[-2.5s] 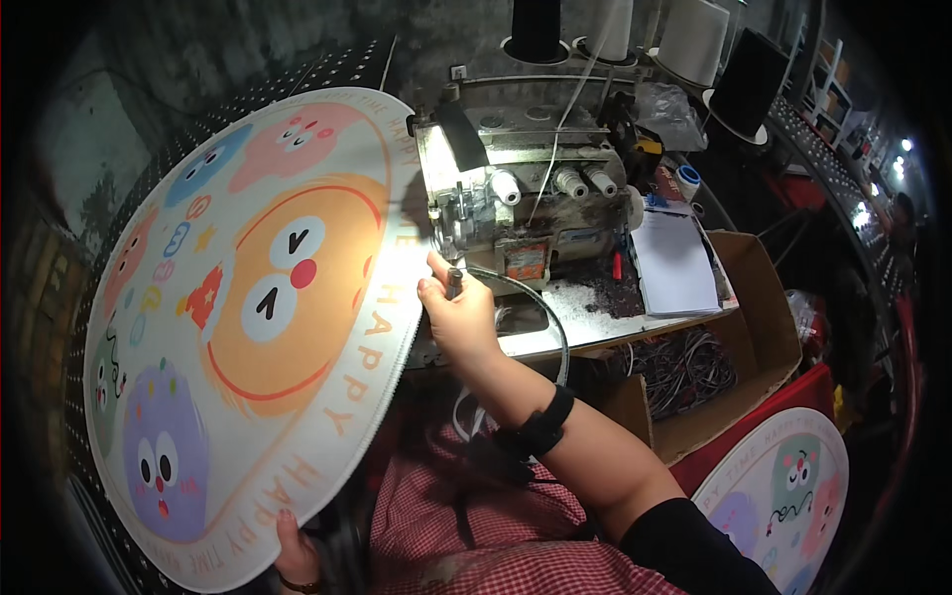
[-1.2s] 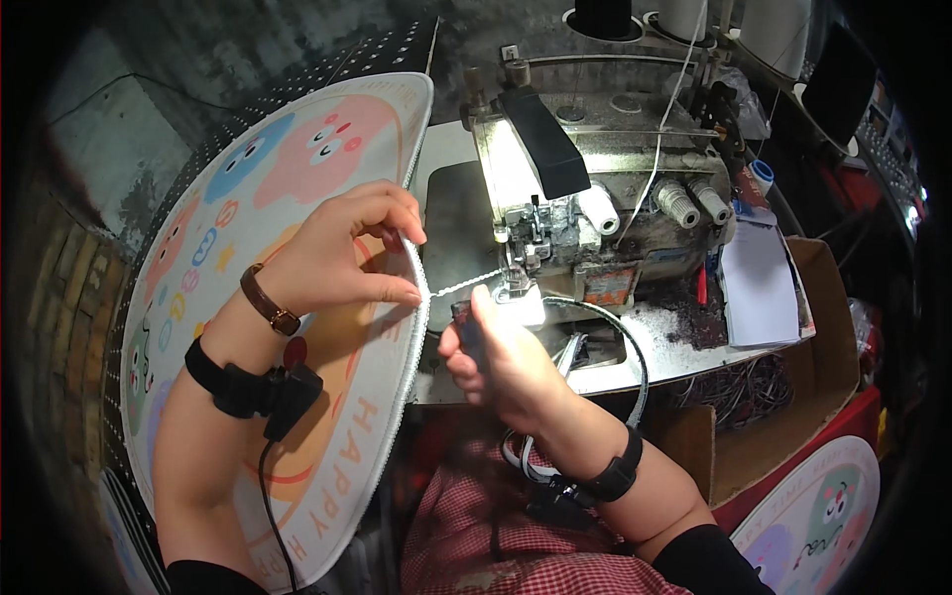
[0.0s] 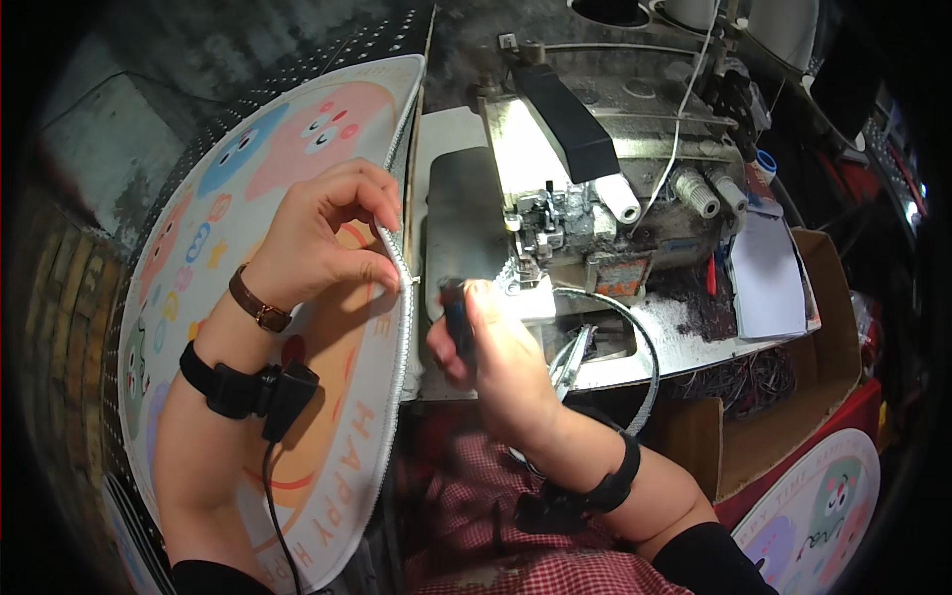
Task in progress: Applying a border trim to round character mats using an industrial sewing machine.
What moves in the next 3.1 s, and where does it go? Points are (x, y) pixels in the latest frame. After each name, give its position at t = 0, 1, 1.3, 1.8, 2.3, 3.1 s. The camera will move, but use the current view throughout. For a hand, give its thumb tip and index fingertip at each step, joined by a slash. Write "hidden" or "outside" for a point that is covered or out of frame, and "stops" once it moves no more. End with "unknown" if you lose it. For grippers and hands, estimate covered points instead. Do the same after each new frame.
round cartoon character mat: (253, 320) (405, 326) (276, 335) (401, 147) (679, 316) (781, 461)
small dark thread snips: (458, 320) (532, 188) (564, 130) hidden hidden (517, 296)
left hand: (399, 279)/(386, 230) (196, 409)/(181, 414) (85, 482)/(82, 471) (129, 354)/(136, 348) (418, 393)/(415, 373) (416, 333)/(408, 303)
right hand: (462, 286)/(432, 320) (625, 220)/(625, 208) (465, 222)/(397, 130) (849, 160)/(828, 140) (813, 433)/(819, 427) (489, 302)/(544, 268)

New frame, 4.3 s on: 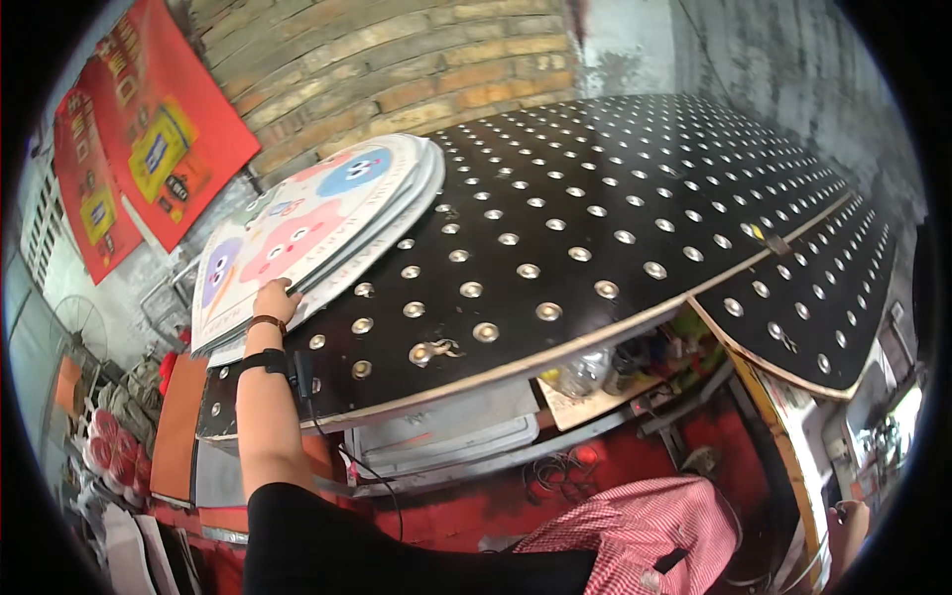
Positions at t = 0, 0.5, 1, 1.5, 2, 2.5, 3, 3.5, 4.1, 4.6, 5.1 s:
round cartoon character mat: (297, 223) (255, 262) (249, 352) (323, 323) (355, 302) (400, 298) (415, 287) (420, 276) (417, 279) (431, 270) (417, 287)
small dark thread snips: hidden hidden hidden (578, 319) (552, 285) (610, 301) (615, 297) (604, 362) (602, 382) (582, 391) (594, 382)
left hand: (300, 298)/(288, 284) (229, 327)/(224, 330) (567, 292)/(556, 293) (512, 522)/(510, 518) (169, 499)/(145, 486) (182, 504)/(174, 508) (195, 511)/(179, 512) (222, 510)/(214, 513) (291, 538)/(277, 526) (340, 538)/(333, 516) (319, 545)/(326, 523)

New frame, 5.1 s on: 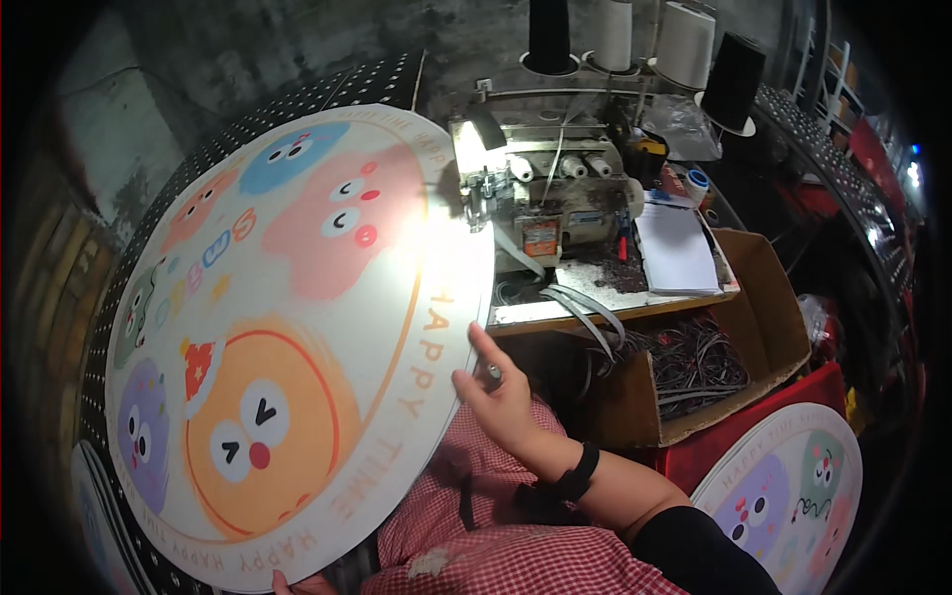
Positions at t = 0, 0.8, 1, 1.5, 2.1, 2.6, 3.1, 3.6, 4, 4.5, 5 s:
small dark thread snips: (489, 376) (483, 397) (488, 392) (483, 404) (489, 393) (473, 406) (479, 395) (488, 376) (486, 386) (478, 415) (492, 388)
left hand: (273, 570)/(275, 547) (284, 565)/(287, 551) (283, 564)/(288, 550) (278, 567)/(284, 556) (294, 570)/(294, 550) (278, 564)/(286, 547) (295, 564)/(304, 551) (277, 566)/(281, 552) (277, 560)/(282, 547) stops
right hand: (455, 379)/(473, 330) (457, 390)/(471, 341) (459, 391)/(471, 340) (451, 407)/(465, 354) (457, 394)/(471, 344) (443, 405)/(459, 353) (451, 396)/(461, 348) (458, 374)/(473, 327) (458, 380)/(474, 333) (451, 410)/(458, 365) (468, 383)/(483, 338)

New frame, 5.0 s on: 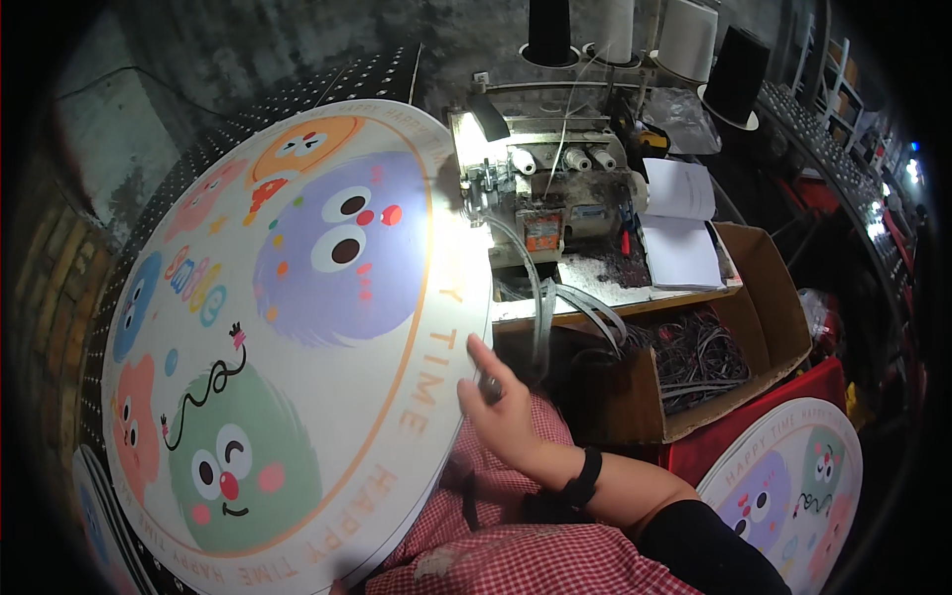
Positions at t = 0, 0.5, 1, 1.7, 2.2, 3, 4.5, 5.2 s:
small dark thread snips: (489, 388) (489, 407) (500, 392) (500, 393) (481, 419) (483, 389) (488, 388) (492, 395)
left hand: (280, 565)/(283, 553) (281, 570)/(285, 558) (282, 575)/(286, 563) (282, 581)/(285, 570) (283, 575)/(288, 566) (280, 574)/(283, 563) (282, 579)/(284, 570) (305, 575)/(308, 563)
right hand: (464, 383)/(478, 337) (456, 406)/(467, 355) (468, 388)/(475, 345) (465, 396)/(475, 350) (454, 413)/(461, 366) (451, 397)/(463, 344) (457, 391)/(467, 345) (461, 394)/(474, 347)

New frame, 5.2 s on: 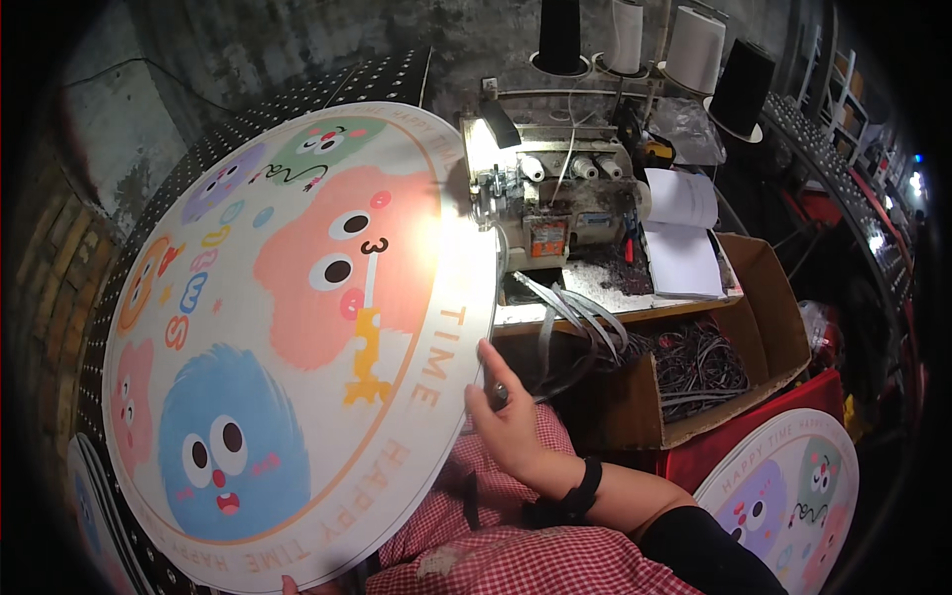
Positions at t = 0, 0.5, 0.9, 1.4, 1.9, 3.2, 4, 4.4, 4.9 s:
round cartoon character mat: (275, 305) (282, 299) (280, 299) (280, 298) (278, 300) (284, 300) (290, 281) (292, 271) (287, 261)
small dark thread snips: (497, 396) (482, 415) (482, 413) (479, 414) (478, 417) (485, 410) (501, 348) (499, 300) (475, 269)
left hand: (300, 570)/(304, 558) (289, 573)/(300, 558) (289, 568)/(296, 552) (278, 565)/(285, 545) (281, 566)/(281, 541) (309, 568)/(316, 543) (318, 539)/(328, 525) (333, 513)/(343, 501) (322, 488)/(305, 472)
right hand: (467, 394)/(481, 347) (452, 415)/(465, 365) (456, 414)/(470, 362) (450, 417)/(466, 364) (449, 420)/(465, 366) (457, 402)/(476, 353) (472, 338)/(482, 298) (471, 300)/(480, 265) (449, 265)/(465, 240)

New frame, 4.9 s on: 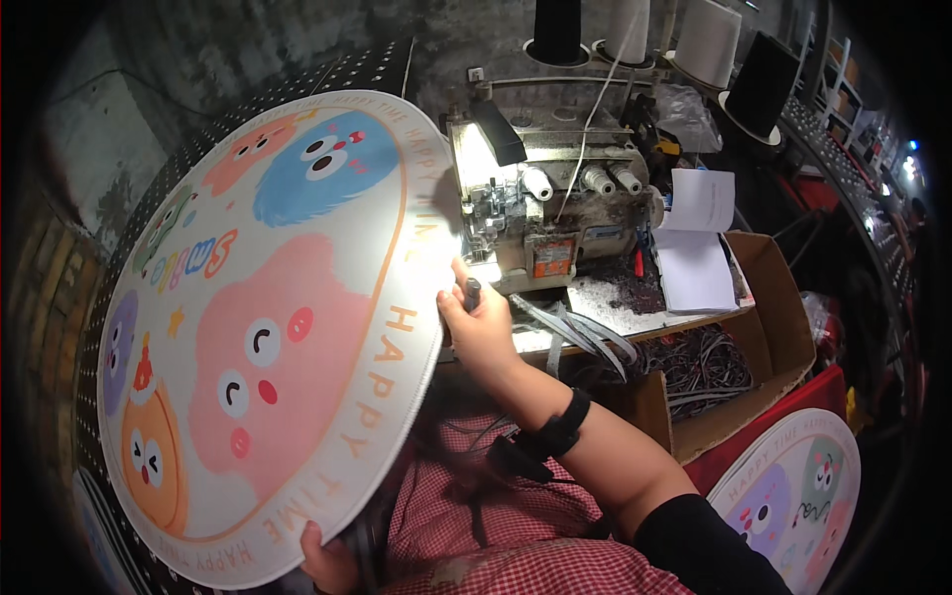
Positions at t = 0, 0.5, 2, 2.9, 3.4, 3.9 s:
round cartoon character mat: (260, 297) (246, 291) (286, 251) (153, 349) (197, 387) hidden
small dark thread snips: (470, 295) (433, 289) (435, 289) (381, 205) hidden hidden
left hand: (325, 526)/(306, 510) (233, 543)/(256, 522) (396, 258)/(395, 224) (186, 523)/(146, 408) (126, 522)/(119, 525) unknown
right hand: (441, 293)/(458, 260) (394, 295)/(422, 264) (440, 257)/(427, 301) (395, 153)/(353, 190) (398, 177)/(389, 168) unknown

